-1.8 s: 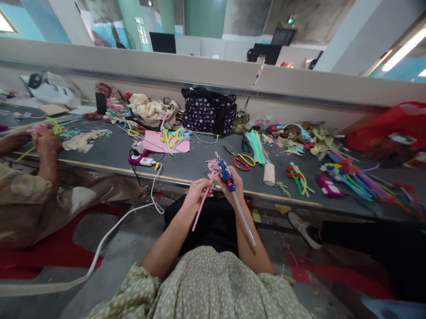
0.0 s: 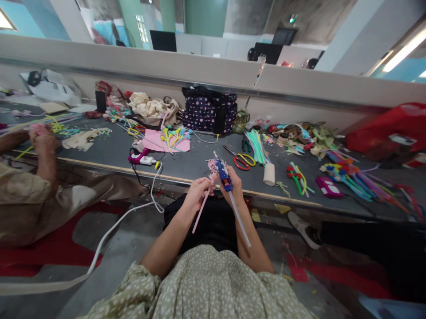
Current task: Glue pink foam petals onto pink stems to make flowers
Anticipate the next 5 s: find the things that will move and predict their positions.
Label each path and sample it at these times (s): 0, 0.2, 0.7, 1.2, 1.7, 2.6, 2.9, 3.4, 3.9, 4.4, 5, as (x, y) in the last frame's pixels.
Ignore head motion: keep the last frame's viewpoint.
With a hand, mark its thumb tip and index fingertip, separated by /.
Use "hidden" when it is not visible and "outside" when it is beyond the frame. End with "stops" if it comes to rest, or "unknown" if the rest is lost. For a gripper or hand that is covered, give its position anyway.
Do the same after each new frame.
blue hot glue gun: (224, 175) (224, 175) (228, 175) (227, 176) (226, 177) (225, 177) (225, 177) (242, 173) (232, 180) (228, 179) (237, 177)
pink flower on pink stem: (203, 203) (204, 203) (203, 201) (204, 200) (204, 200) (205, 201) (204, 202) (206, 196) (211, 187) (212, 181) (219, 180)
left hand: (213, 184)/(211, 186) (213, 183)/(212, 186) (213, 182)/(212, 185) (213, 183)/(212, 186) (213, 184)/(212, 187) (214, 184)/(213, 187) (214, 185)/(213, 187) (212, 177)/(209, 180) (210, 174)/(208, 176) (211, 175)/(209, 174) (207, 175)/(211, 168)
right hand: (219, 179)/(220, 177) (219, 179)/(220, 177) (219, 179)/(223, 175) (220, 180)/(222, 177) (221, 180)/(221, 176) (222, 181)/(221, 177) (221, 181)/(221, 176) (229, 173)/(233, 173) (220, 181)/(222, 180) (215, 181)/(216, 180) (222, 177)/(224, 179)

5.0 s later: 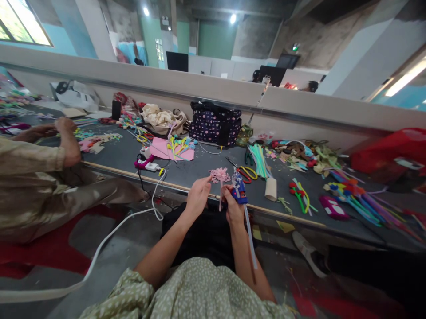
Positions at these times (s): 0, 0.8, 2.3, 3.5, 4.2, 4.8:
blue hot glue gun: (239, 189) (240, 189) (238, 190) (234, 182) (227, 195) (226, 195)
pink flower on pink stem: (221, 191) (221, 191) (221, 193) (201, 200) (201, 203) (203, 204)
left hand: (210, 185)/(214, 178) (196, 177)/(213, 178) (219, 183)/(219, 183) (203, 183)/(203, 185) (204, 184)/(203, 186) (207, 185)/(205, 188)
right hand: (224, 187)/(226, 189) (224, 189)/(229, 190) (223, 190)/(227, 190) (223, 178)/(223, 181) (218, 197)/(217, 201) (215, 198)/(217, 199)

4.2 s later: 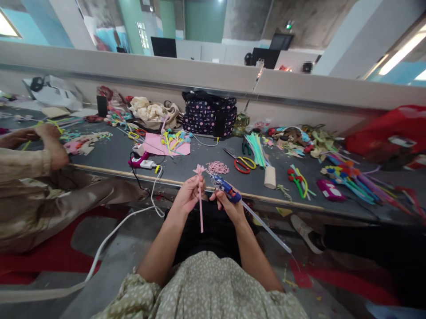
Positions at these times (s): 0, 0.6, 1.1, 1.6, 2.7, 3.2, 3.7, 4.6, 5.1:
blue hot glue gun: (226, 188) (226, 188) (227, 188) (227, 188) (228, 190) (226, 191) (244, 172) (230, 164) (238, 169)
right hand: (217, 191)/(216, 195) (214, 192)/(216, 193) (213, 193)/(218, 194) (213, 193)/(219, 195) (213, 195)/(220, 198) (213, 196)/(221, 198) (234, 176)/(237, 178) (224, 170)/(227, 169) (227, 169)/(232, 171)

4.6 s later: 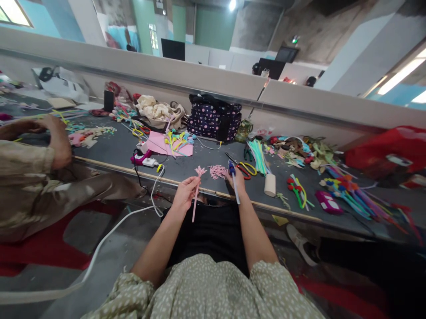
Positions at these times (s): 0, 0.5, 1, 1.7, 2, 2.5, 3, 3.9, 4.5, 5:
blue hot glue gun: (232, 168) (239, 174) (243, 175) (233, 175) (230, 176) (231, 176) (232, 176) (235, 176) stops
pink flower on pink stem: (196, 194) (201, 196) (200, 200) (201, 203) (200, 204) stops
left hand: (201, 179)/(199, 180) (205, 180)/(203, 182) (206, 181)/(205, 182) (212, 184)/(209, 186) (212, 185)/(210, 186) (213, 186)/(211, 188) (214, 187)/(212, 189) stops

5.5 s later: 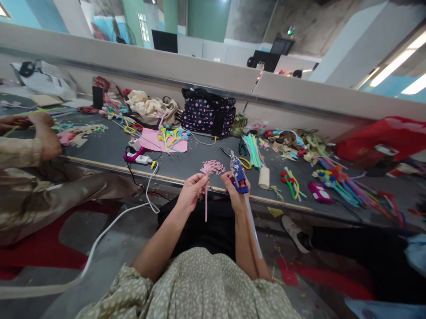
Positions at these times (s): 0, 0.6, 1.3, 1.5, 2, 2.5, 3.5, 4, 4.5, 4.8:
blue hot glue gun: (240, 175) (224, 187) (225, 186) (228, 188) (235, 187) (222, 183) (221, 171) (236, 166) (239, 163) (238, 162)
pink flower on pink stem: (206, 194) (208, 189) (208, 188) (208, 184) (214, 182) (195, 175) (185, 143) (180, 139) (183, 139) (184, 139)
left hand: (209, 178)/(206, 180) (207, 175)/(206, 176) (210, 179)/(209, 177) (211, 181)/(210, 180) (212, 182)/(212, 183) (195, 161)/(192, 163) (191, 150)/(190, 153) (181, 149)/(181, 150) (181, 150)/(181, 151) (182, 152)/(182, 153)
right hand: (224, 177)/(227, 179) (210, 187)/(214, 187) (212, 188)/(216, 187) (213, 187)/(217, 187) (220, 185)/(224, 187) (209, 185)/(212, 184) (209, 170)/(208, 174) (236, 160)/(229, 163) (239, 158)/(231, 163) (234, 159)/(230, 163)

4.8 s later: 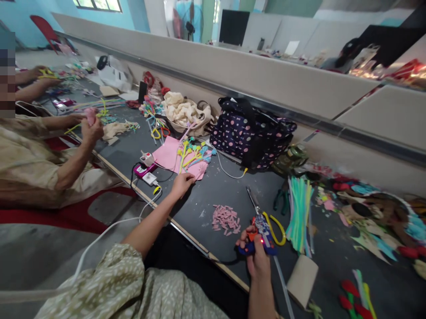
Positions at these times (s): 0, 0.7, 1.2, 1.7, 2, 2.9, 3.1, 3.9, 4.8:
pink flower on pink stem: (195, 175) (191, 188) stops
left hand: (194, 180)/(195, 179) (190, 170)/(191, 171) (186, 175)/(189, 171) (184, 180)/(183, 178) (172, 179)/(176, 178) (192, 184)/(189, 184) (185, 183)/(183, 183) (214, 188)/(216, 177) (202, 194)/(208, 184)
right hand: (257, 233)/(249, 230) (255, 233)/(249, 232) (253, 235)/(247, 233) (250, 237)/(246, 236) (249, 237)/(245, 235) (249, 241)/(245, 237) (248, 240)/(245, 237) (250, 237)/(247, 236) (253, 239)/(251, 236)

